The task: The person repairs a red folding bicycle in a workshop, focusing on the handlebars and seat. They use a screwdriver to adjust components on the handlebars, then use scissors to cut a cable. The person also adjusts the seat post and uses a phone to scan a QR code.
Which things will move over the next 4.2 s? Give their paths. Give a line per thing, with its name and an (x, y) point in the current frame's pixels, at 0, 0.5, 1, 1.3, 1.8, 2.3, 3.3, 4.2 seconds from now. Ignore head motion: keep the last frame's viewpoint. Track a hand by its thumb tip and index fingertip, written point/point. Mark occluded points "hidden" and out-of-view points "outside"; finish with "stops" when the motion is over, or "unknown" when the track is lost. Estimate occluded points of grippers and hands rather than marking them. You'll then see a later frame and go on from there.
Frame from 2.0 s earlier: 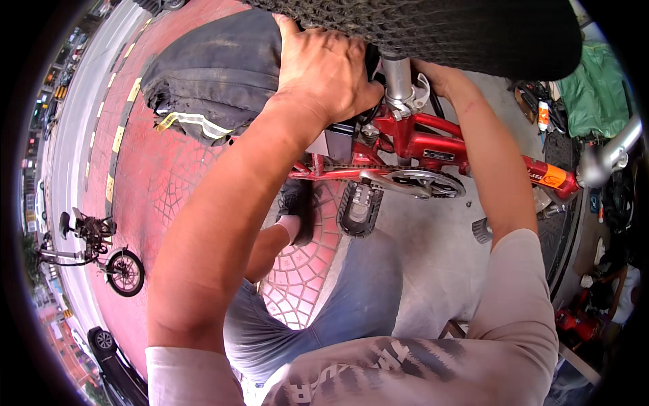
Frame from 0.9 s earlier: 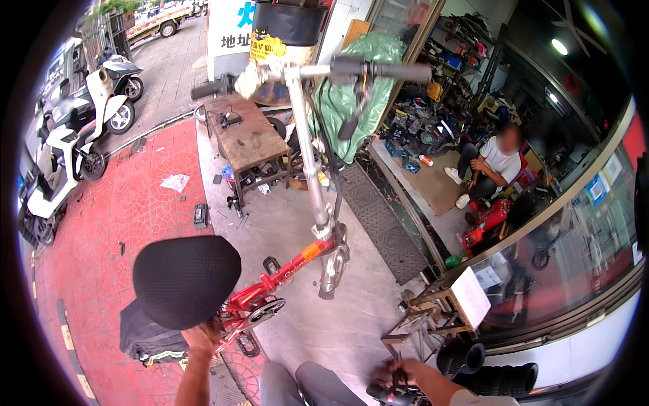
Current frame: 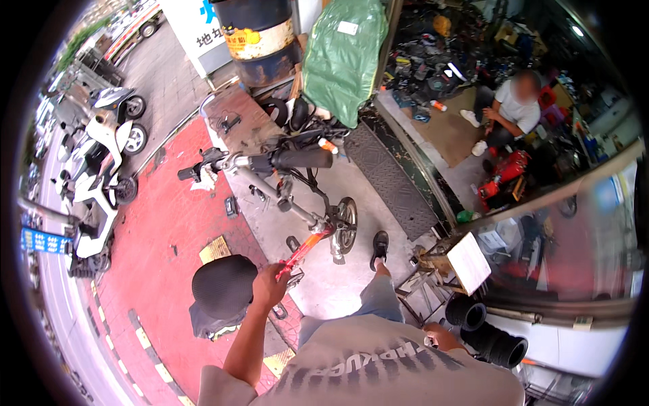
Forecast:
red folding bicycle: (297, 256) (297, 256) (313, 197) (288, 238) (310, 225) stops
black scissors: (443, 253) (464, 210) (381, 184) (378, 181) (352, 217) (378, 205) (392, 218) (356, 217)
black throttle grip with key switch and keys: (297, 159) (297, 159) (283, 245) (256, 295) (277, 270) stops
left hand: (287, 273)/(283, 267) (325, 160)/(318, 153) (301, 270)/(266, 261) (263, 324)/(239, 308) (324, 256)/(315, 251) (325, 235)/(334, 235) (321, 245)/(336, 238) (302, 242)/(321, 234)
right hand: (433, 325)/(432, 324) (457, 203)/(456, 204) (376, 183)/(378, 187) (368, 180)/(368, 178) (347, 225)/(340, 218) (374, 210)/(367, 208) (385, 215)/(394, 228) (343, 217)/(360, 228)

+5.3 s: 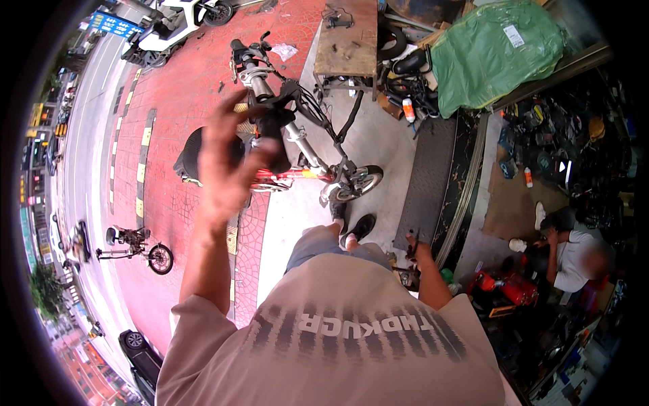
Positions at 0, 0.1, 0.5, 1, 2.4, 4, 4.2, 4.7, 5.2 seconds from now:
red folding bicycle: (289, 175) (289, 175) (288, 177) (276, 179) stops
black scissors: (412, 244) (405, 237) (400, 219) (236, 139) (324, 145) (470, 218) (485, 223) (520, 250) (531, 258)
black throttle grip with key switch and keys: (272, 142) (272, 142) (251, 181) (210, 205) (235, 265) (412, 219) (421, 209) (513, 222) (526, 243)
left hand: (261, 145)/(256, 116) (301, 151)/(292, 123) (260, 183)/(257, 160) (241, 186)/(237, 187) (252, 279)/(243, 249) (388, 197)/(392, 191) (408, 187)/(410, 190) (411, 203)/(413, 197) (244, 120)/(224, 110)
right hand: (405, 236)/(408, 248) (398, 231)/(403, 242) (390, 218)/(398, 218) (245, 153)/(253, 125) (295, 164)/(308, 139) (457, 207)/(456, 200) (471, 217)/(469, 211) (515, 240)/(517, 243) (534, 256)/(530, 258)

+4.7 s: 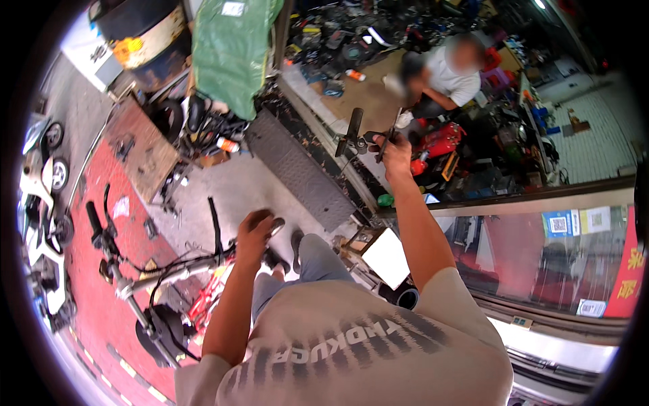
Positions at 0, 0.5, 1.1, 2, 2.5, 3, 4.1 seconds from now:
red folding bicycle: (211, 289) (211, 289) (205, 297) (199, 298) (189, 286) (218, 296) (190, 308)
black scissors: (388, 137) (416, 122) (382, 132) (319, 154) (204, 125) hidden hidden
black throttle grip with key switch and keys: (353, 132) (396, 122) hidden hidden hidden hidden hidden
left hand: (270, 219)/(270, 212) (128, 309)/(115, 316) (142, 332)/(134, 348) (163, 311)/(158, 315) (181, 336)/(181, 338) (245, 369)/(260, 388) (175, 313)/(174, 314)
right hand: (376, 137)/(381, 136) (416, 118)/(416, 123) (429, 91)/(427, 94) (308, 140)/(307, 149) (200, 128)/(202, 128) (134, 149)/(133, 143) unknown

